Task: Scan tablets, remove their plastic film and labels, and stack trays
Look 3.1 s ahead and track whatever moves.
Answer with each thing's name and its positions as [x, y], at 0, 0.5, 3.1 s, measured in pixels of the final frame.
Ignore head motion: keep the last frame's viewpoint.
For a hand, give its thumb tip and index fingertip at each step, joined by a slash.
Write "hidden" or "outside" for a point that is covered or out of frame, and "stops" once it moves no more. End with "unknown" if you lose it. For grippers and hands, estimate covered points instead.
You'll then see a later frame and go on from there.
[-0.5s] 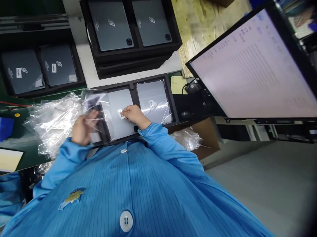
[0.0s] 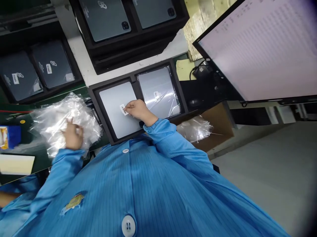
gray tablet: [120, 110] [119, 107] [114, 111]
clear plastic film: [158, 95] [158, 95] [77, 124]
white barcode label: [123, 109] [153, 101] hidden
white barcode label: [157, 96] hidden [163, 93]
left hand: [78, 130]/[75, 124] [141, 117]/[143, 117] [88, 127]/[85, 127]
right hand: [123, 110]/[125, 112] [153, 100]/[154, 105] [165, 94]/[167, 98]

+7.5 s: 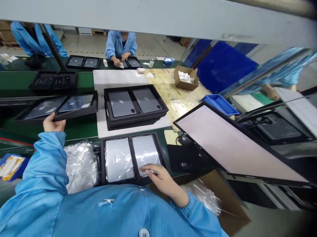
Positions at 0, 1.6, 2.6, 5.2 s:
black and green barcode scanner: hidden hidden [93, 150] [144, 161]
right hand: [145, 171]/[139, 172] [163, 153]/[161, 150] [158, 166]/[156, 164] [187, 170]/[188, 167]

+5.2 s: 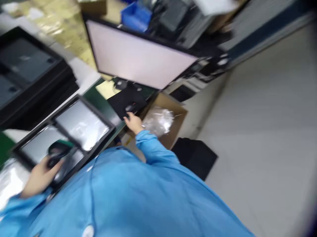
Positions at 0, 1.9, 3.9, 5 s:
clear plastic film: [47, 150] [47, 150] [49, 164] hidden
right hand: [124, 118]/[127, 114] [124, 103]/[130, 101] [71, 159]/[75, 157] [55, 167]/[60, 165]

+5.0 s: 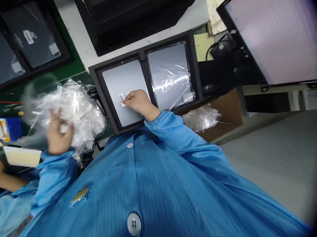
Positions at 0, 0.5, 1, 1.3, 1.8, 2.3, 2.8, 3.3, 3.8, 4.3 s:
gray tablet: [126, 93] [125, 90] [130, 84] [145, 82] [171, 72] [171, 72] [171, 72] [171, 72] [171, 72] [143, 89]
gray tablet: [170, 76] [170, 76] [170, 76] [170, 76] [170, 76] [170, 76] [170, 76] [162, 74] [146, 72] [162, 81]
clear plastic film: [171, 78] [171, 78] [171, 78] [171, 78] [167, 70] [132, 75] hidden hidden hidden hidden
white barcode label: [122, 99] [160, 105] [135, 98] hidden hidden hidden hidden hidden hidden hidden
white barcode label: [165, 86] [165, 86] [165, 86] [165, 86] [164, 85] [164, 84] [168, 82] [225, 76] [187, 79] hidden
right hand: [121, 102]/[125, 104] [155, 108]/[162, 112] [134, 99]/[141, 98] [210, 88]/[209, 97] [202, 81]/[203, 86] [161, 87]/[163, 90] [163, 84]/[168, 85] [219, 78]/[225, 83] [181, 78]/[192, 77] [189, 92]/[187, 82]

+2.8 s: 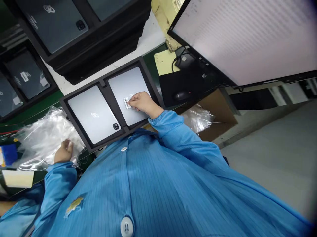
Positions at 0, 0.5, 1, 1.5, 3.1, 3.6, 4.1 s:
black foam tray: [111, 105] [111, 105] [111, 105] [113, 110] outside stops
black foam tray: [15, 82] [15, 82] [15, 82] [15, 82] hidden outside outside
gray tablet: [94, 115] [94, 115] [94, 115] [95, 118] outside stops
gray tablet: [131, 95] [129, 93] [104, 99] [130, 100] outside stops
white barcode label: [127, 103] [170, 94] [141, 99] hidden hidden hidden hidden
left hand: [68, 139]/[66, 142] [155, 108]/[155, 106] [120, 111]/[116, 107] [107, 121]/[98, 114] unknown
right hand: [126, 104]/[130, 105] [169, 95]/[175, 99] [139, 98]/[146, 97] [151, 107]/[150, 98] [162, 63]/[161, 60] [137, 87]/[131, 88] [124, 39]/[107, 37]

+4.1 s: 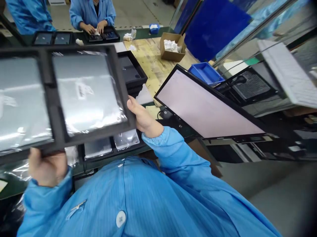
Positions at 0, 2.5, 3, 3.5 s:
black foam tray: [52, 100] [113, 128] stops
clear plastic film: [21, 104] [109, 135] stops
right hand: [125, 101]/[120, 97] [170, 129]/[175, 130] [168, 127]/[172, 129] [161, 136]/[164, 134]

